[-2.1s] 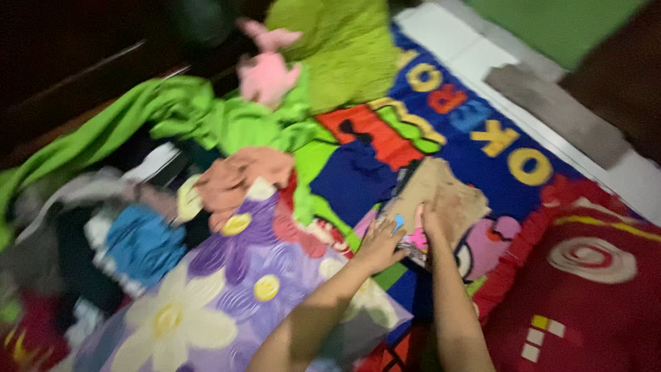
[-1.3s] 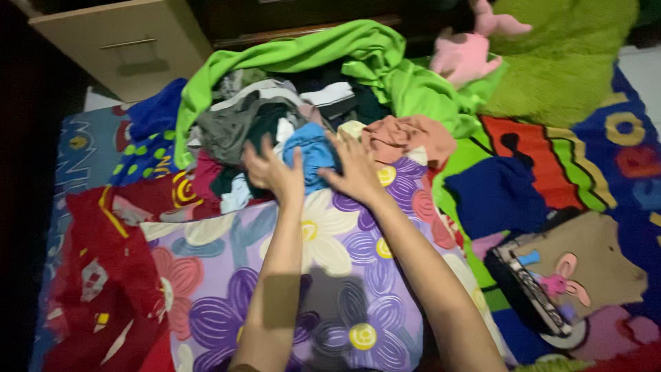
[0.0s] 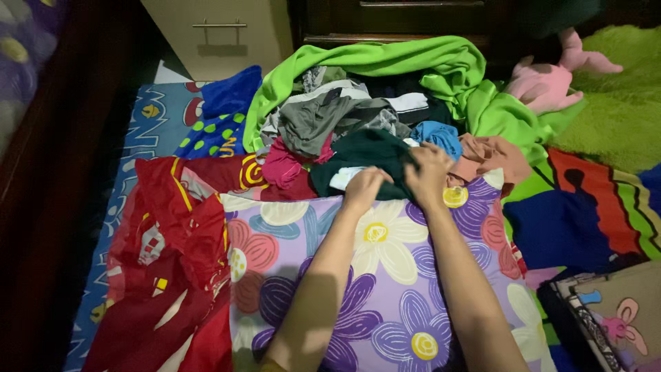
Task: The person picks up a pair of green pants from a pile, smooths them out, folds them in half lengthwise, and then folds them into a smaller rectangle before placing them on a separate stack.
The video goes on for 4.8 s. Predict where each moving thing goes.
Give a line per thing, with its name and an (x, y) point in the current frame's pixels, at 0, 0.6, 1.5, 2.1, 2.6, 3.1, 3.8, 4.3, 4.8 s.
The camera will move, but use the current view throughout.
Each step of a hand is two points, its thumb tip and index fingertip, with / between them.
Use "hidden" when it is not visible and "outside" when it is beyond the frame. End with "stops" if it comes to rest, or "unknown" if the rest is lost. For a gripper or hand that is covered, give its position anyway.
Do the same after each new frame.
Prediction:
dark green pants: (370, 157) (388, 252) (422, 256) (376, 300) (379, 303) (399, 305) (396, 322) (422, 271) outside
left hand: (388, 179)/(391, 185) (371, 189)/(376, 188) (306, 217)/(310, 206) (351, 281)/(330, 260) (355, 284)/(345, 263) (409, 242)/(400, 235) (406, 283)/(418, 271) (426, 248)/(410, 220) outside
right hand: (406, 164)/(411, 150) (410, 272)/(394, 263) (481, 298)/(487, 254) (406, 282)/(410, 268) (400, 278)/(393, 251) (429, 255)/(411, 231) (494, 284)/(484, 246) (552, 253)/(547, 237) outside

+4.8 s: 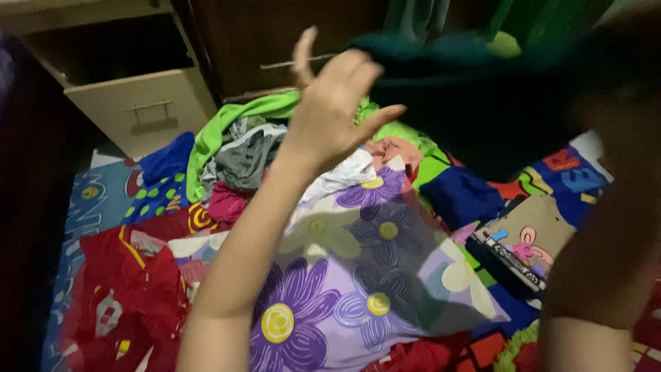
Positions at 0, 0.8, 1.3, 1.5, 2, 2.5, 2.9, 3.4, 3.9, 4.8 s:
dark green pants: (475, 98) (350, 239) (319, 254) (317, 253) (308, 250) (320, 252) (322, 253) (317, 254) (306, 252) (307, 253)
left hand: (399, 113)/(377, 71) (302, 243)/(269, 209) (223, 258)/(200, 230) (206, 255)/(189, 238) (338, 264)/(312, 224) (236, 235)/(249, 251) (279, 239)/(238, 233) (256, 249)/(228, 269) (215, 238)/(199, 251) (342, 275)/(326, 230)
right hand: (556, 117)/(588, 60) (382, 214)/(400, 201) (383, 215)/(400, 212) (389, 207)/(409, 199) (375, 207)/(374, 189) (416, 206)/(429, 200) (422, 206)/(435, 211) (420, 206)/(437, 215) (414, 206)/(411, 200) (412, 209)/(419, 200)

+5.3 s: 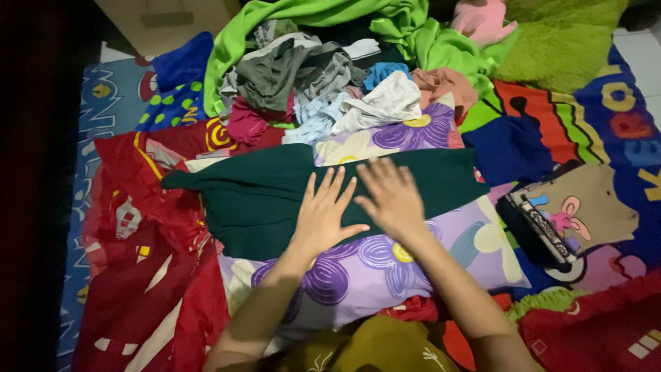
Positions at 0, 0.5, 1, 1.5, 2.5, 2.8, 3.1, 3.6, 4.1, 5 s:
dark green pants: (330, 196) (329, 198) (336, 192) (325, 187) (321, 191) (331, 191) (324, 192) (340, 193) (353, 178) (353, 189)
left hand: (367, 229)/(353, 178) (335, 196)/(320, 175) (237, 161)/(218, 165) (218, 155)/(220, 153) (215, 182)/(197, 176) (223, 184)/(219, 198) (197, 173)/(192, 146) (203, 189)/(219, 165) (206, 198)/(209, 161) (211, 204)/(219, 172)
right hand: (357, 201)/(362, 165) (398, 168)/(418, 141) (311, 197)/(304, 162) (302, 175)/(299, 153) (439, 154)/(433, 143) (394, 134)/(414, 118) (407, 142)/(413, 135) (467, 155)/(461, 158) (496, 121)/(478, 119) (481, 150)/(479, 140)

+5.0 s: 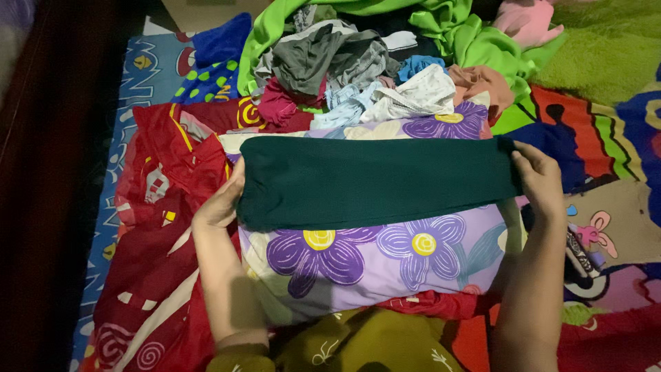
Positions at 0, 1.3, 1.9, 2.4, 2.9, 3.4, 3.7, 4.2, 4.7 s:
dark green pants: (377, 181) (375, 190) (374, 189) (334, 187) (334, 188) (334, 188) (335, 188) (393, 177) (358, 178)
left hand: (240, 180)/(248, 151) (375, 206)/(361, 167) (407, 222)/(422, 198) (390, 221)/(380, 190) (364, 201)/(356, 174) (373, 194)/(358, 199) (396, 208)/(384, 171) (401, 185)/(405, 157) (338, 175)/(326, 149)
right hand: (511, 154)/(510, 145) (437, 176)/(453, 151) (489, 164)/(503, 161) (401, 213)/(394, 168) (418, 172)/(427, 158) (421, 171)/(437, 162) (423, 170)/(435, 147) (455, 159)/(478, 109) (404, 150)/(422, 132)

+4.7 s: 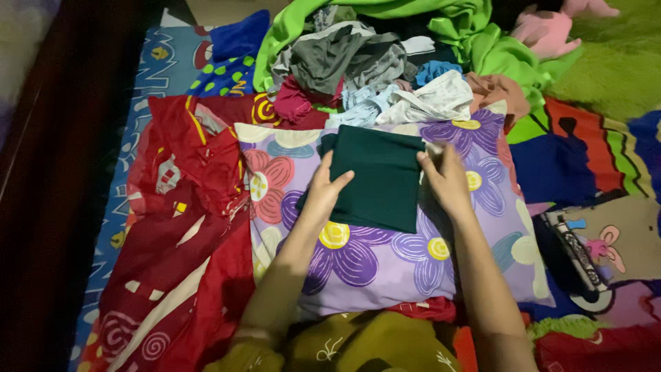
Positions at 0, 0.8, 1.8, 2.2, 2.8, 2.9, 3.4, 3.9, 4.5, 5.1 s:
dark green pants: (372, 179) (367, 181) (390, 156) (388, 180) (390, 185) (389, 186) (444, 195) (469, 173) (577, 172) (547, 169)
left hand: (352, 175)/(342, 149) (387, 216)/(365, 145) (327, 171)/(329, 169) (353, 183)/(338, 175) (365, 200)/(336, 178) (361, 201)/(338, 182) (401, 173)/(380, 199) (457, 160)/(452, 142) (550, 142)/(556, 123) (525, 153)/(513, 140)
right hand: (420, 153)/(439, 137) (415, 135)/(407, 133) (452, 196)/(440, 192) (410, 164)/(413, 144) (406, 154)/(417, 134) (409, 160)/(418, 142) (501, 196)/(496, 190) (504, 191)/(502, 173) (588, 193)/(604, 185) (544, 189)/(564, 201)

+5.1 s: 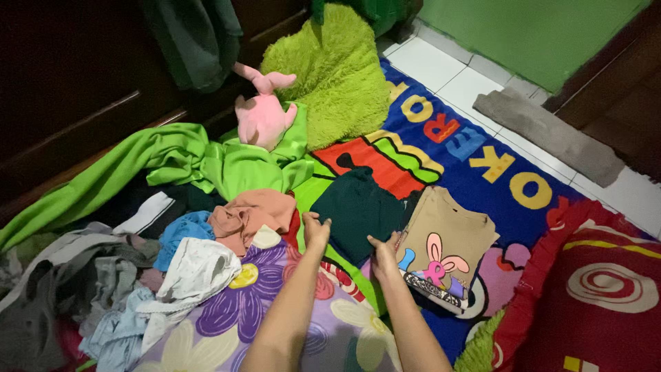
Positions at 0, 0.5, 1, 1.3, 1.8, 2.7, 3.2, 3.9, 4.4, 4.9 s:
dark green and grey garment: (191, 199) (191, 199) (191, 199) (191, 199) (191, 199) (178, 197) (165, 238) (143, 313) (161, 305) (116, 338)
left hand: (331, 217)/(314, 211) (335, 233)/(327, 205) (334, 246)/(330, 234) (252, 240)/(242, 225) (183, 256)/(150, 256) (170, 257)/(143, 263) (161, 299)/(129, 290) (124, 360)/(100, 352) outside/(108, 371) outside
right hand: (367, 237)/(392, 227) (342, 227)/(352, 204) (344, 230)/(352, 210) (299, 229)/(308, 209) (188, 231)/(191, 226) (192, 208)/(192, 194) (189, 269)/(184, 230) (175, 312)/(194, 275) (221, 258)/(228, 260) (122, 273)/(112, 266)

